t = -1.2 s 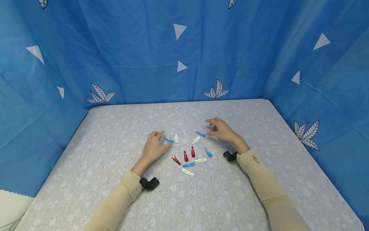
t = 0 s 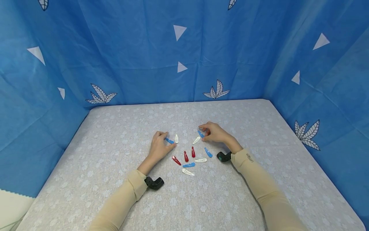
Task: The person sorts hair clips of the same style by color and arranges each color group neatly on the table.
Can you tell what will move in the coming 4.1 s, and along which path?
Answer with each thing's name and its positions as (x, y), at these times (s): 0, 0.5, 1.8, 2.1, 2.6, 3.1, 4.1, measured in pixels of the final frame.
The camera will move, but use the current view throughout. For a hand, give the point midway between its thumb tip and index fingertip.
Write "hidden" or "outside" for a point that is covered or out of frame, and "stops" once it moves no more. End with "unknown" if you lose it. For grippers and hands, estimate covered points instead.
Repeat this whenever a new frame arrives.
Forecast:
blue hair clip: (170, 141) (170, 140) (169, 140) (169, 139) (165, 132) (168, 124) (172, 122)
blue hair clip: (201, 134) (201, 134) (201, 134) (201, 134) (200, 125) (194, 118) (181, 121)
left hand: (171, 139) (171, 139) (168, 140) (168, 140) (164, 132) (168, 124) (172, 122)
right hand: (200, 134) (200, 135) (200, 136) (200, 135) (199, 126) (193, 118) (179, 121)

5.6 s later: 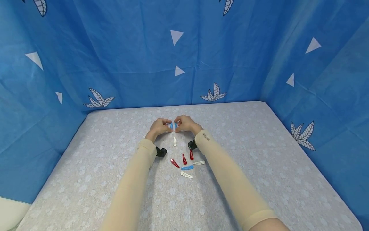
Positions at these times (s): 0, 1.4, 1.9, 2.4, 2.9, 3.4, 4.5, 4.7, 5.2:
right hand: (174, 127) (185, 128) (197, 142) (205, 149) (206, 155) (205, 156) (205, 157) (205, 156) (206, 150)

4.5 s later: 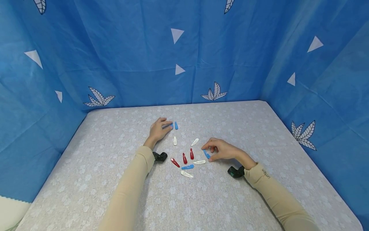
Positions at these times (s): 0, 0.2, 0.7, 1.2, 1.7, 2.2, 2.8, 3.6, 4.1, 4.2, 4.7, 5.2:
blue hair clip: (207, 155) (207, 154) (208, 148) (205, 138) (191, 120) (182, 120) (180, 124) stops
right hand: (205, 156) (205, 155) (206, 150) (204, 138) (189, 120) (180, 120) (178, 125) (178, 125) (180, 124) (182, 124) (189, 128) (191, 139)

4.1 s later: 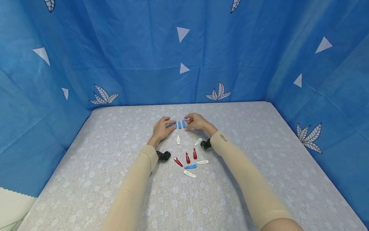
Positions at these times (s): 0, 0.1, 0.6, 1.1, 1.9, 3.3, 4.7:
right hand: (184, 123) (185, 124) (193, 127) (194, 139) (190, 159) (189, 168) (188, 169)

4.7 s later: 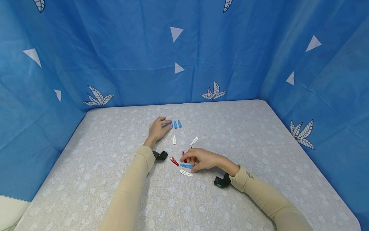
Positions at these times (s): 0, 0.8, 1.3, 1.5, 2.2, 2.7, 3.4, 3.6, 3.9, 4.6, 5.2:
blue hair clip: (187, 166) (187, 166) (187, 167) (187, 167) (187, 166) (188, 149) (187, 123) (186, 121) (185, 118) (185, 122) (184, 123)
right hand: (185, 168) (184, 169) (184, 169) (184, 169) (184, 167) (186, 150) (185, 124) (184, 121) (184, 119) (183, 121) (183, 123)

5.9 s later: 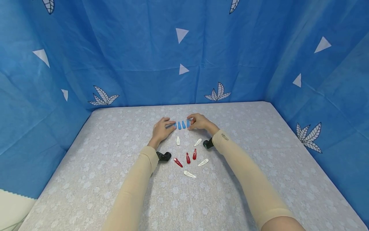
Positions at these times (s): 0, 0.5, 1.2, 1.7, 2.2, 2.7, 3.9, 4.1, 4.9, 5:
left hand: (174, 125) (172, 124) (176, 136) (177, 140) stops
right hand: (187, 124) (194, 125) (202, 135) (201, 142) stops

